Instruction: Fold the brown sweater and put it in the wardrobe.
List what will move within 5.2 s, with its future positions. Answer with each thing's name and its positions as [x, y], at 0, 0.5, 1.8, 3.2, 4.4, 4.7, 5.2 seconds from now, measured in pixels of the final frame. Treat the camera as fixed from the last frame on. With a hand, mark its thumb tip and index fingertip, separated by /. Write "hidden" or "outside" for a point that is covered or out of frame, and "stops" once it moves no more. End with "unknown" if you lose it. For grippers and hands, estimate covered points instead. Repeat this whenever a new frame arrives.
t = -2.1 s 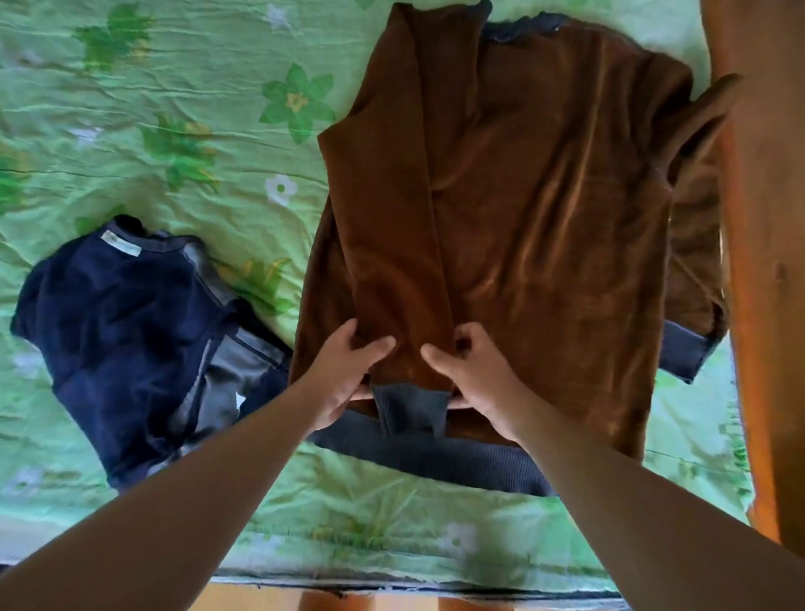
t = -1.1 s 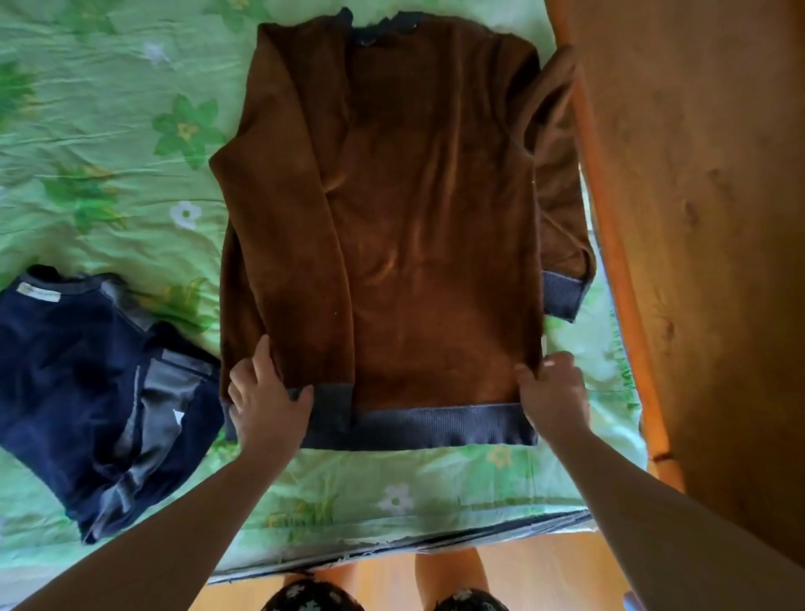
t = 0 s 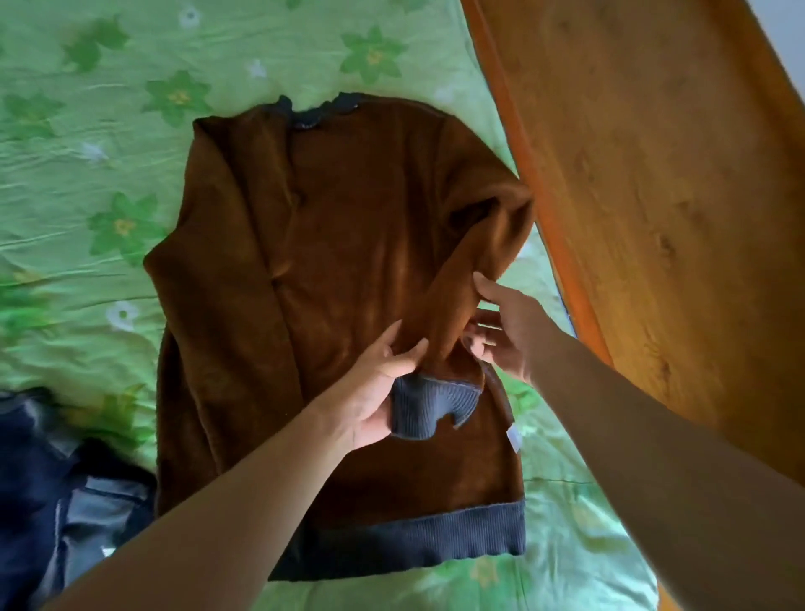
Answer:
brown sweater: [346, 321] [312, 325] [327, 306] [333, 284] [338, 294] [342, 294] [326, 288]
left hand: [432, 343]/[441, 328] [375, 444]/[378, 433] [334, 167]/[327, 141] [336, 112]/[339, 88] [179, 141]/[165, 132] [186, 141]/[164, 125] [259, 256]/[233, 221]
right hand: [466, 283]/[466, 302] [333, 361]/[340, 349] [384, 304]/[369, 260] [436, 189]/[461, 162] [436, 111]/[450, 103] [428, 112]/[449, 100] [348, 257]/[374, 216]

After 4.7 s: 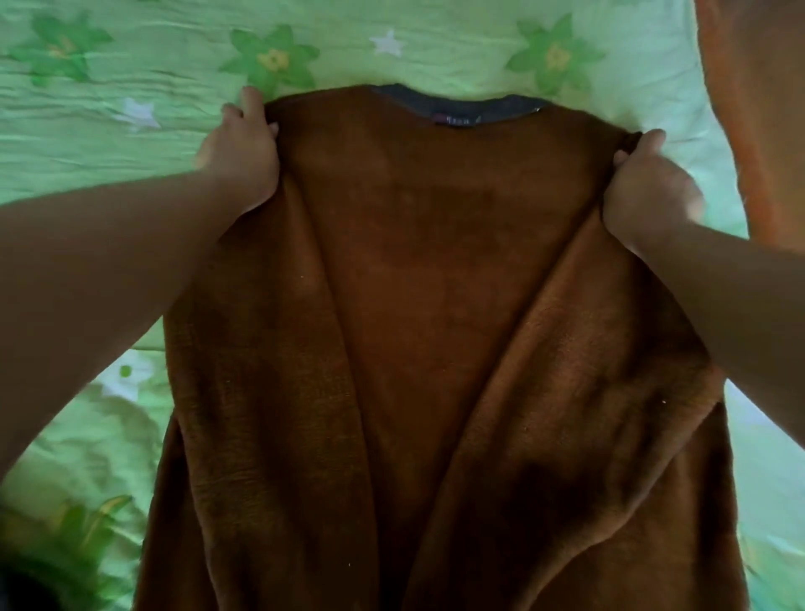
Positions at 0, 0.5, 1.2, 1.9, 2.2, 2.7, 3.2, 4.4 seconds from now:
brown sweater: [434, 378] [432, 389] [448, 477] [441, 470] [445, 472] [440, 439] [459, 362] [429, 556]
left hand: [269, 125]/[243, 96] [343, 318]/[314, 255] outside/[423, 555] outside outside outside [203, 208]/[206, 143] [341, 557]/[331, 439]
right hand: [630, 153]/[659, 142] [483, 356]/[522, 292] outside outside outside outside [688, 255]/[701, 173] [505, 547]/[499, 446]

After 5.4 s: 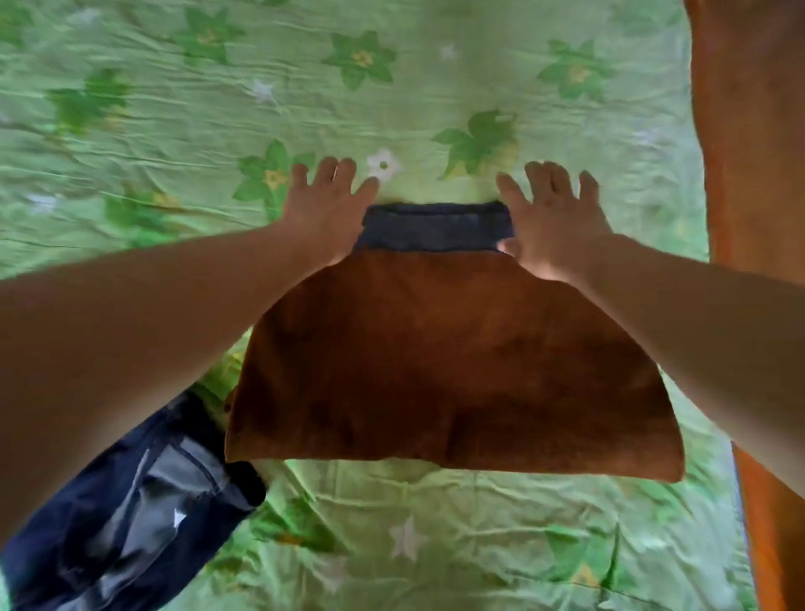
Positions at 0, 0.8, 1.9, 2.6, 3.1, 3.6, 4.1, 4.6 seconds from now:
brown sweater: [447, 340] [448, 335] [387, 390] [536, 341] [549, 343] [542, 355] [442, 407] [431, 397]
left hand: [359, 226]/[368, 181] [358, 366]/[343, 313] [284, 425]/[267, 399] [688, 442]/[625, 381] [527, 429]/[487, 410] [491, 431]/[460, 435] [355, 373]/[322, 320] [380, 409]/[368, 356]
right hand: [500, 240]/[507, 179] [428, 396]/[433, 338] [301, 320]/[286, 317] [635, 320]/[574, 297] [529, 288]/[533, 206] [568, 280]/[569, 262] [534, 431]/[576, 401] [444, 407]/[471, 349]

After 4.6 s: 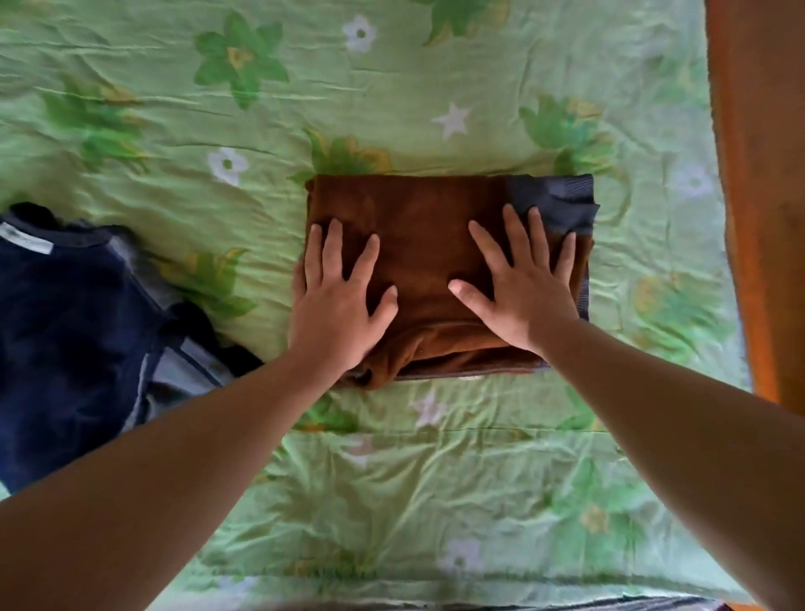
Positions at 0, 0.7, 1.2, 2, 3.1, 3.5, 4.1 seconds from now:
brown sweater: [440, 277] [454, 282] [513, 278] hidden hidden hidden hidden
left hand: [390, 293]/[370, 244] [353, 275]/[326, 222] [392, 242]/[385, 175] unknown
right hand: [456, 281]/[477, 225] [533, 270]/[553, 237] [653, 248]/[643, 177] unknown

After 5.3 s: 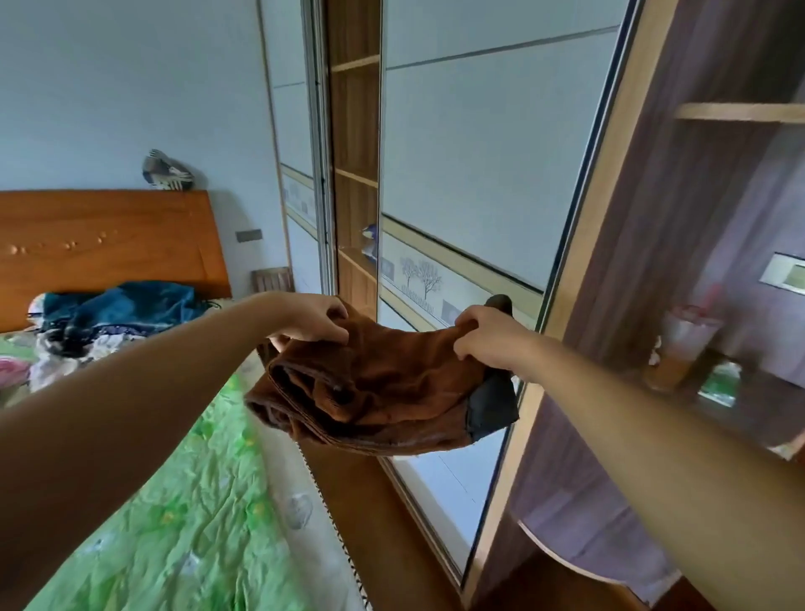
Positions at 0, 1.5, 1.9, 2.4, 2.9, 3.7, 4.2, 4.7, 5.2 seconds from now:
brown sweater: [387, 387] [295, 222] [282, 193] [322, 171] [370, 161] [420, 160] [421, 168] stops
left hand: [351, 339]/[351, 322] [270, 193]/[266, 192] [259, 167]/[256, 165] [305, 147]/[308, 146] [364, 140]/[368, 138] [409, 140]/[416, 139] [411, 152]/[409, 161] [426, 161]/[444, 164] [428, 165]/[436, 168]
right hand: [458, 348]/[451, 323] [322, 187]/[321, 186] [306, 165]/[305, 163] [346, 149]/[347, 147] [397, 149]/[396, 148] [456, 145]/[465, 142] [462, 164]/[475, 155] [425, 150]/[450, 153] [418, 157]/[441, 156]

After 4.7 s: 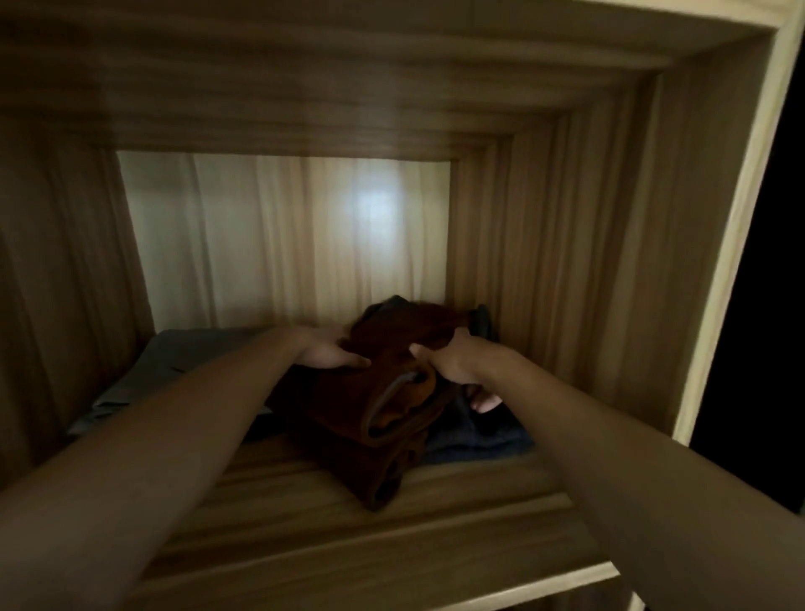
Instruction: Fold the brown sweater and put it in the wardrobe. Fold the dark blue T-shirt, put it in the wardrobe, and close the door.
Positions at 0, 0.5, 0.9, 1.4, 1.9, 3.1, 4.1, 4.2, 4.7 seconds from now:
brown sweater: [377, 397] [375, 394] [365, 392] [365, 402] [440, 353] [427, 386] [379, 437] [379, 437] hidden
left hand: [380, 365]/[362, 345] [343, 366]/[335, 361] [338, 353]/[341, 326] [337, 368]/[353, 350] [384, 345]/[383, 346] [372, 380]/[356, 372] outside outside outside
right hand: [405, 340]/[458, 323] [390, 367]/[424, 335] [417, 354]/[427, 321] [408, 364]/[406, 327] [466, 312]/[460, 310] [414, 359]/[421, 341] outside unknown

